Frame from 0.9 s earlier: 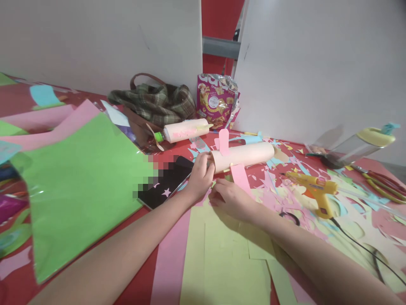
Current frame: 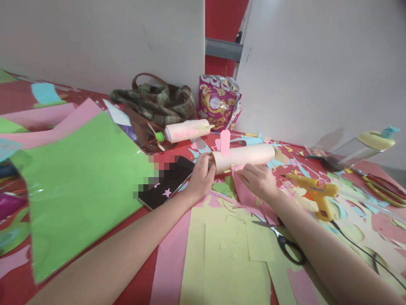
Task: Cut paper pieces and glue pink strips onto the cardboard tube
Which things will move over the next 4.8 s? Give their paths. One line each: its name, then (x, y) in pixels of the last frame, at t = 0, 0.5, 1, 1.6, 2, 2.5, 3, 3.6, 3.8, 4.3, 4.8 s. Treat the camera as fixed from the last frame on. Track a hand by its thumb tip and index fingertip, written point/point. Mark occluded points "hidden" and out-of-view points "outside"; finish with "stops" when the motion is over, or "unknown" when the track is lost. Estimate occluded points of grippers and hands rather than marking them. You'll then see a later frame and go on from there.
right hand: (243, 173)/(241, 177) (242, 171)/(239, 175) (242, 170)/(239, 174) (240, 166)/(238, 167) (240, 165)/(239, 166) (239, 164)/(238, 165) (238, 164)/(238, 165) (213, 198)/(212, 200) stops

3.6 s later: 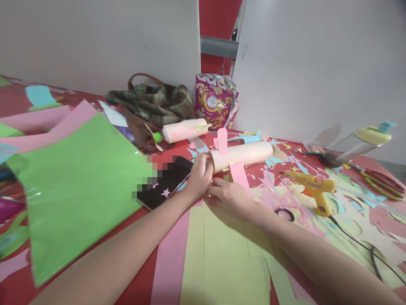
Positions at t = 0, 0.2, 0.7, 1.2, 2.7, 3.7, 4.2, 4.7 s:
right hand: (212, 197)/(211, 199) (211, 197)/(209, 199) (212, 197)/(211, 199) (212, 196)/(210, 198) (212, 200)/(208, 203) (205, 208)/(201, 211) (203, 207)/(203, 211) (205, 209)/(207, 213)

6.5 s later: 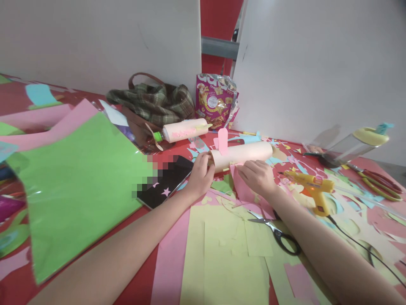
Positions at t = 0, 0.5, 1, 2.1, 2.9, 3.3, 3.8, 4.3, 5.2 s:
right hand: (243, 168)/(243, 176) (241, 170)/(239, 174) (241, 168)/(239, 170) (240, 162)/(240, 163) (212, 199)/(210, 200) (212, 199)/(211, 201) (217, 197)/(215, 200) (244, 168)/(242, 170) (244, 167)/(241, 170)

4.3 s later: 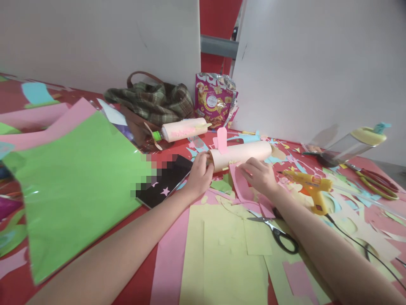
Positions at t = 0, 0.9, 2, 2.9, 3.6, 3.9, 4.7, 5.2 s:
right hand: (243, 167)/(241, 169) (244, 166)/(241, 169) (245, 164)/(240, 164) (214, 203)/(213, 203) (211, 209)/(206, 213) (213, 208)/(209, 214) (244, 165)/(242, 167) (245, 162)/(243, 164)

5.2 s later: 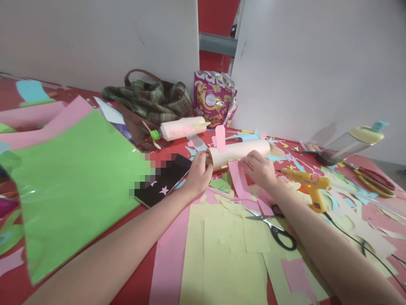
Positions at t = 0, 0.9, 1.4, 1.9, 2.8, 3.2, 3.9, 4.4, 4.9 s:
left hand: (211, 165)/(214, 160) (210, 165)/(214, 160) (210, 166)/(214, 160) (211, 166)/(214, 160) (211, 166)/(213, 158) (231, 158)/(218, 133) (238, 163)/(219, 135) (228, 152)/(222, 146) (210, 170)/(211, 177)
right hand: (244, 161)/(242, 163) (245, 159)/(241, 161) (244, 159)/(241, 159) (244, 158)/(242, 158) (280, 188)/(275, 189) (282, 225)/(274, 223) (286, 234)/(276, 231) (285, 233)/(276, 229) (310, 213)/(303, 210)

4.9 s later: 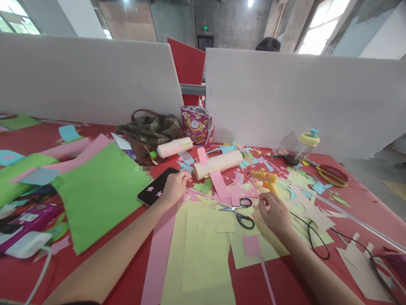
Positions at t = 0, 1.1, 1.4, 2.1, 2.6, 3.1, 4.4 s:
yellow hot glue gun: (267, 180) (272, 173) (251, 169) (240, 177) (239, 178) (239, 177) (258, 175)
left hand: (189, 176)/(191, 182) (189, 184)/(192, 188) (185, 186)/(190, 187) (189, 182)/(189, 187) (190, 183)/(190, 188) (189, 183)/(190, 188) (195, 188)/(199, 173)
right hand: (262, 201)/(259, 200) (261, 179)/(266, 189) (242, 177)/(243, 181) (238, 183)/(241, 186) (236, 183)/(241, 186) (236, 182)/(241, 186) (255, 183)/(257, 186)

